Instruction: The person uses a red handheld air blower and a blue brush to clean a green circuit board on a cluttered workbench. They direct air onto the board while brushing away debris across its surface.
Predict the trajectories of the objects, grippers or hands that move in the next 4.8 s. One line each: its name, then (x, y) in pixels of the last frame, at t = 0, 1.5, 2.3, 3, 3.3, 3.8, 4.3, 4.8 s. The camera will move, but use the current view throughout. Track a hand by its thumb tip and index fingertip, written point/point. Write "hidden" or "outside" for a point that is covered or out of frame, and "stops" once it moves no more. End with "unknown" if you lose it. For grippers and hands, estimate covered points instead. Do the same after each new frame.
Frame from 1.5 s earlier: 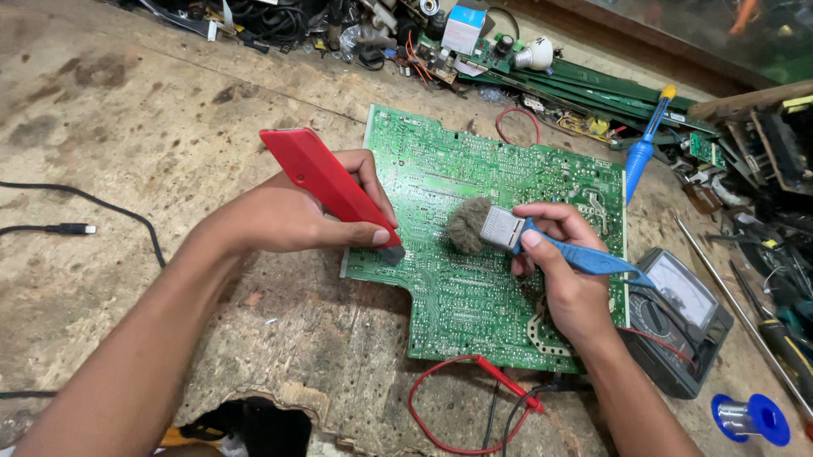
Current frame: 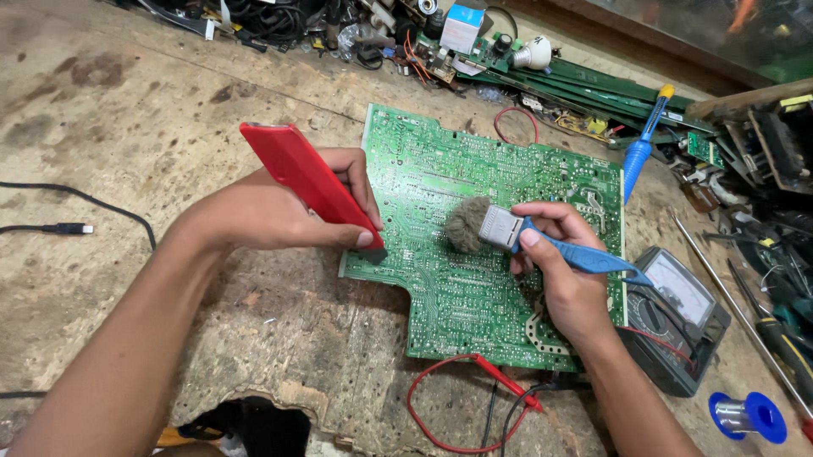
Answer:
left hand: (370, 245)/(366, 213) (389, 240)/(383, 210) (379, 230)/(370, 200) (385, 237)/(377, 210) (381, 237)/(374, 209) (385, 233)/(378, 206) stops

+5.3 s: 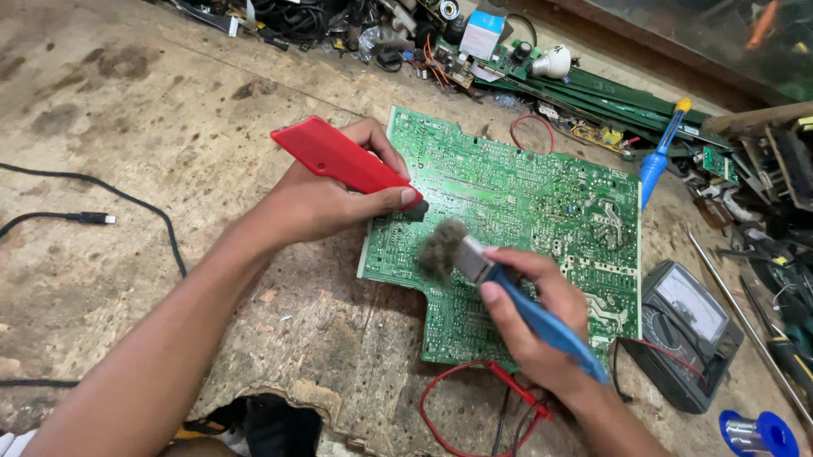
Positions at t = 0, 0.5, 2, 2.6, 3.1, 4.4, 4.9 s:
left hand: (415, 203)/(397, 173) (407, 194)/(389, 168) (392, 210)/(382, 182) (395, 208)/(381, 186) (393, 212)/(379, 189) (389, 215)/(374, 194) (390, 206)/(373, 184)
right hand: (487, 289)/(493, 256) (482, 281)/(488, 250) (512, 260)/(510, 232) stops

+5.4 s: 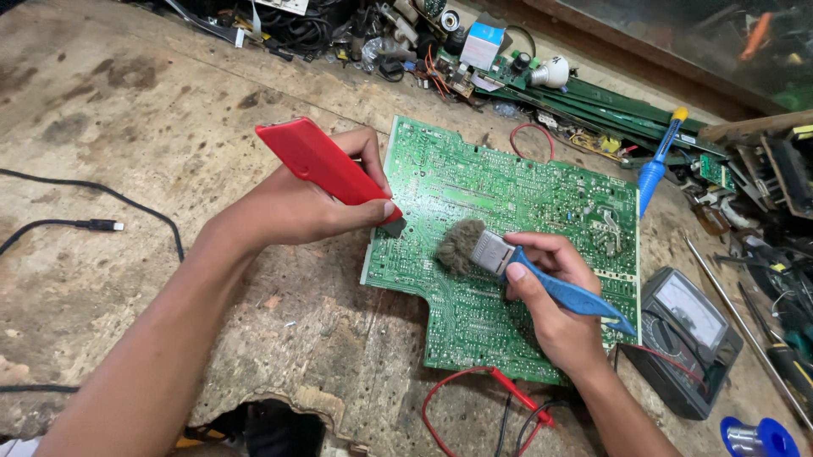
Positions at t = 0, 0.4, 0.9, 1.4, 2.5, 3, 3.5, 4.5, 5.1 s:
left hand: (390, 216)/(377, 191) (388, 212)/(374, 190) (390, 221)/(376, 199) (387, 220)/(377, 196) (385, 218)/(370, 198) (390, 170)/(369, 167) (414, 181)/(384, 149) (503, 290)/(489, 260) (511, 240)/(502, 220)
right hand: (511, 267)/(509, 240) (510, 267)/(509, 240) (510, 268)/(509, 241) (509, 267)/(507, 240) (509, 267)/(507, 240) (444, 276)/(447, 240) (529, 252)/(535, 225) (611, 226)/(604, 210) (611, 227)/(602, 211)

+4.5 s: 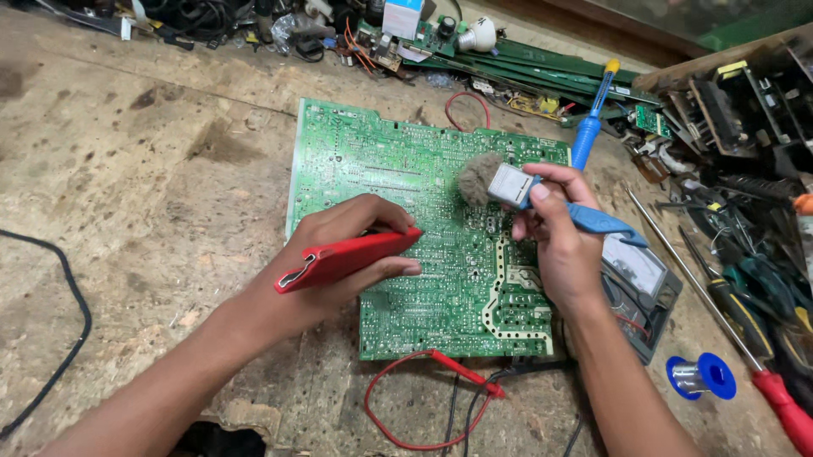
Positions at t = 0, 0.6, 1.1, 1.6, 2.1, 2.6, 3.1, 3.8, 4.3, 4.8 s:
left hand: (419, 270)/(405, 240) (425, 216)/(416, 196) (400, 199)/(390, 186) (391, 200)/(378, 195) (391, 201)/(381, 193) (395, 208)/(384, 197) (407, 224)/(395, 214) (389, 200)/(379, 198) (368, 166)/(351, 169) (433, 207)/(420, 198)
right hand: (535, 188)/(528, 173) (535, 189)/(526, 173) (531, 191)/(523, 175) (529, 194)/(523, 177) (528, 194)/(522, 178) (524, 195)/(517, 178) (524, 196)/(517, 179) (518, 197)/(514, 180) (500, 208)/(507, 180) (593, 166)/(593, 152)

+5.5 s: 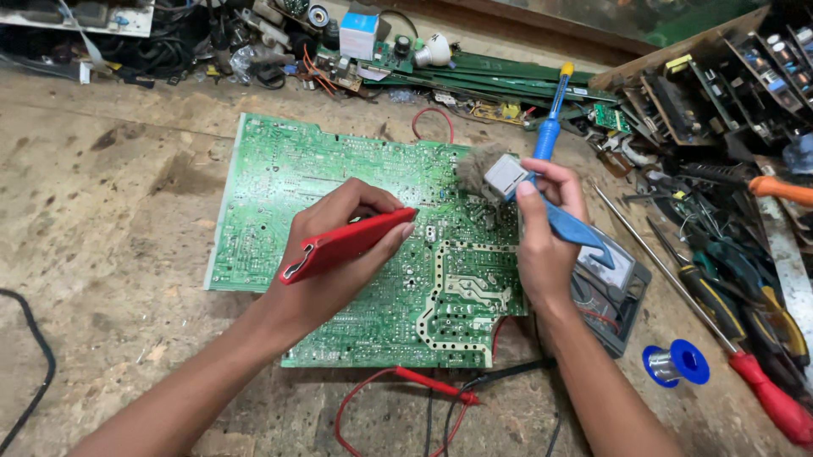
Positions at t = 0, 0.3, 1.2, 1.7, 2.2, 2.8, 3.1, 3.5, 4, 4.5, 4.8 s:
left hand: (410, 231)/(397, 220) (407, 235)/(399, 230) (405, 232)/(400, 232) (408, 236)/(403, 234) (408, 238)/(402, 236) (408, 239)/(403, 237) (409, 239)/(404, 236) (410, 240)/(404, 241) stops
right hand: (527, 186)/(525, 167) (504, 197)/(496, 180) (500, 197)/(491, 182) stops

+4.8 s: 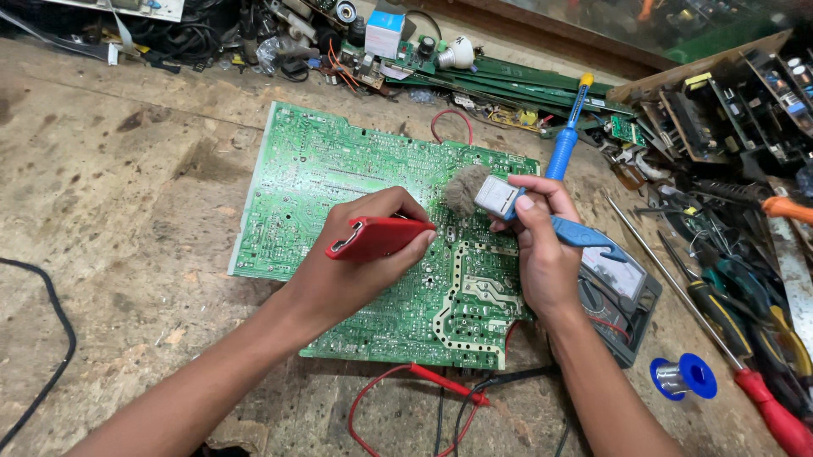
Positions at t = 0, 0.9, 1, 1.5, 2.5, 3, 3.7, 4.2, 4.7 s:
left hand: (432, 235)/(424, 238) (435, 231)/(431, 229) (438, 238)/(432, 238) (435, 234)/(431, 231) (439, 239)/(434, 235) (435, 235)/(430, 231) (426, 220)/(420, 218) (417, 210)/(411, 207) (437, 243)/(434, 240)
right hand: (521, 201)/(513, 185) (521, 201)/(513, 185) (521, 201)/(513, 185) (521, 201)/(513, 185) (521, 200)/(511, 185) (520, 201)/(512, 186) (513, 217)/(504, 202) (502, 213)/(499, 199) (538, 197)/(532, 186)

